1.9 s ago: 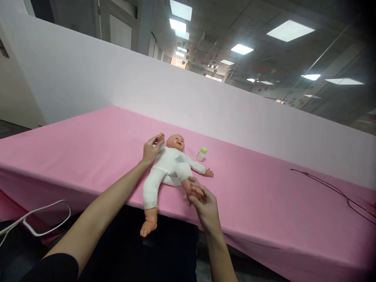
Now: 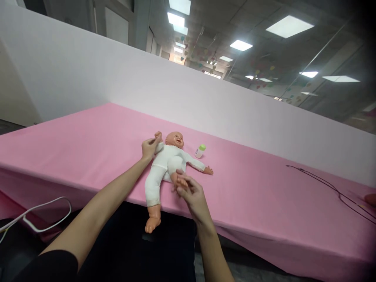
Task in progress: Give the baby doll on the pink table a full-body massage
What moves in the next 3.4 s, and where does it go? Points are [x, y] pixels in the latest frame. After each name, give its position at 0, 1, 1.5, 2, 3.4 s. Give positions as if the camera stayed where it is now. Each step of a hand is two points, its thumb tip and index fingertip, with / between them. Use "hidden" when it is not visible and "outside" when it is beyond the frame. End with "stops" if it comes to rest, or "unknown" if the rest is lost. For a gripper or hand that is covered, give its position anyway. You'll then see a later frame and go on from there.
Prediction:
left hand: [159, 138]/[155, 147] [145, 133]/[145, 144] [170, 147]/[167, 151] unknown
right hand: [174, 188]/[175, 178] [171, 222]/[173, 206] [174, 169]/[176, 162] [176, 209]/[178, 196] [205, 173]/[195, 174]

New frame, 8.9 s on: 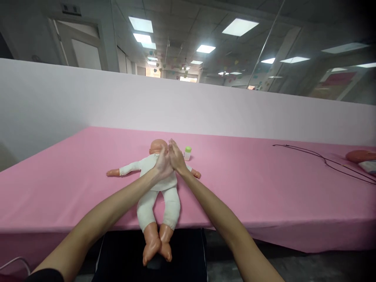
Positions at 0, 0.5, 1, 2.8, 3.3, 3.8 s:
left hand: [162, 143]/[176, 142] [152, 141]/[168, 142] [154, 158]/[157, 157] [158, 167]/[155, 172] unknown
right hand: [164, 149]/[165, 141] [149, 159]/[156, 142] [163, 156]/[160, 153] [160, 175]/[159, 180] unknown

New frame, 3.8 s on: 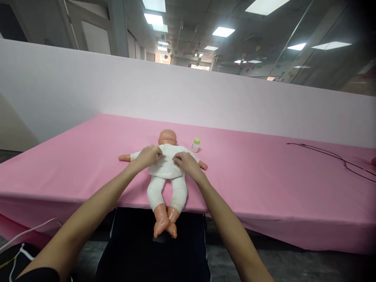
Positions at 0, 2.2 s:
left hand: [163, 156]/[159, 162] [168, 170]/[163, 174]
right hand: [175, 158]/[172, 163] [172, 168]/[170, 171]

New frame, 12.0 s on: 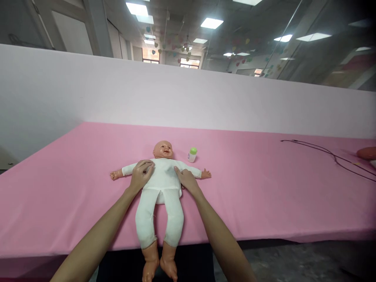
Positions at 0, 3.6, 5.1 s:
left hand: [152, 165]/[155, 165] [186, 150]/[189, 150] [153, 127]/[166, 122]

